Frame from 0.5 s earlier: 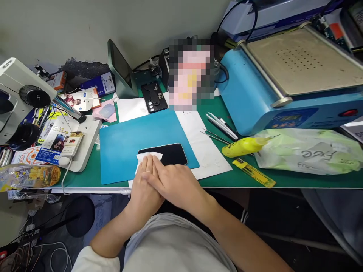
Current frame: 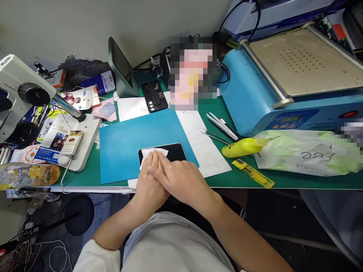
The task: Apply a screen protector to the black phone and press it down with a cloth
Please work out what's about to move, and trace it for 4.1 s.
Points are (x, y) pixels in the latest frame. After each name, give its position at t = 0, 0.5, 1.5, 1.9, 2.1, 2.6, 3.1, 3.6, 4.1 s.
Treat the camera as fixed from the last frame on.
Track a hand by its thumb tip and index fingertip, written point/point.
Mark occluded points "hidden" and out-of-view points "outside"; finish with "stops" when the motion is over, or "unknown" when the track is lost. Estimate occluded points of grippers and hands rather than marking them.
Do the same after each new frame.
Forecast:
white cleaning cloth: (154, 157) (158, 153) (166, 157) (157, 157) (152, 158) (167, 155) (164, 152) (155, 156) (150, 157)
left hand: (168, 173)/(166, 155) (172, 170)/(170, 152) (181, 179)/(179, 158) (172, 174)/(165, 153) (169, 173)/(160, 152) (179, 176)/(180, 157) (177, 172)/(177, 154) (168, 174)/(168, 155) (167, 176)/(171, 157)
right hand: (149, 166)/(158, 153) (153, 162)/(161, 152) (160, 168)/(167, 154) (186, 197)/(157, 178) unknown

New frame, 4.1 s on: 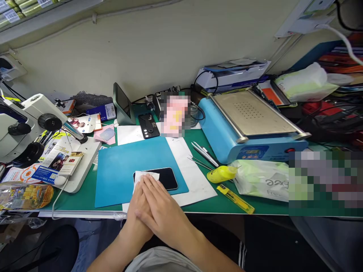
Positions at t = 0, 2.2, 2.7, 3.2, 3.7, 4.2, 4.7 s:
white cleaning cloth: (146, 181) (164, 179) (146, 177) (162, 177) (143, 175) (169, 176) (144, 178)
right hand: (135, 211)/(140, 181) (156, 208)/(156, 179) (135, 201)/(139, 175) (152, 204)/(156, 176) (132, 200)/(138, 173) (161, 201)/(164, 173) (134, 205)/(139, 177)

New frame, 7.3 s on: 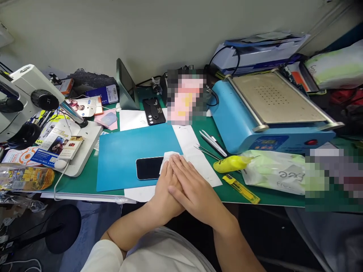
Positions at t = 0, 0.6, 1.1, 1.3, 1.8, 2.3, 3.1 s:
white cleaning cloth: (172, 162) (145, 168) (171, 162) (157, 163) (151, 168) (166, 165) (172, 165)
left hand: (192, 186)/(191, 162) (159, 189)/(159, 166) (189, 184)/(187, 161) (174, 184)/(172, 162) (169, 192)/(166, 168) (177, 188)/(178, 166) (186, 188)/(187, 165)
right hand: (168, 186)/(168, 160) (139, 200)/(138, 169) (165, 185)/(166, 159) (149, 187)/(151, 161) (145, 200)/(145, 169) (154, 193)/(157, 163) (163, 192)/(167, 164)

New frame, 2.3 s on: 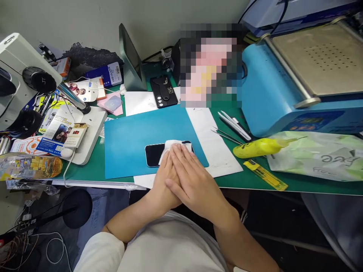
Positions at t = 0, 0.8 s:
left hand: (188, 174)/(190, 151) (198, 174)/(200, 150)
right hand: (164, 179)/(168, 149) (174, 179)/(178, 149)

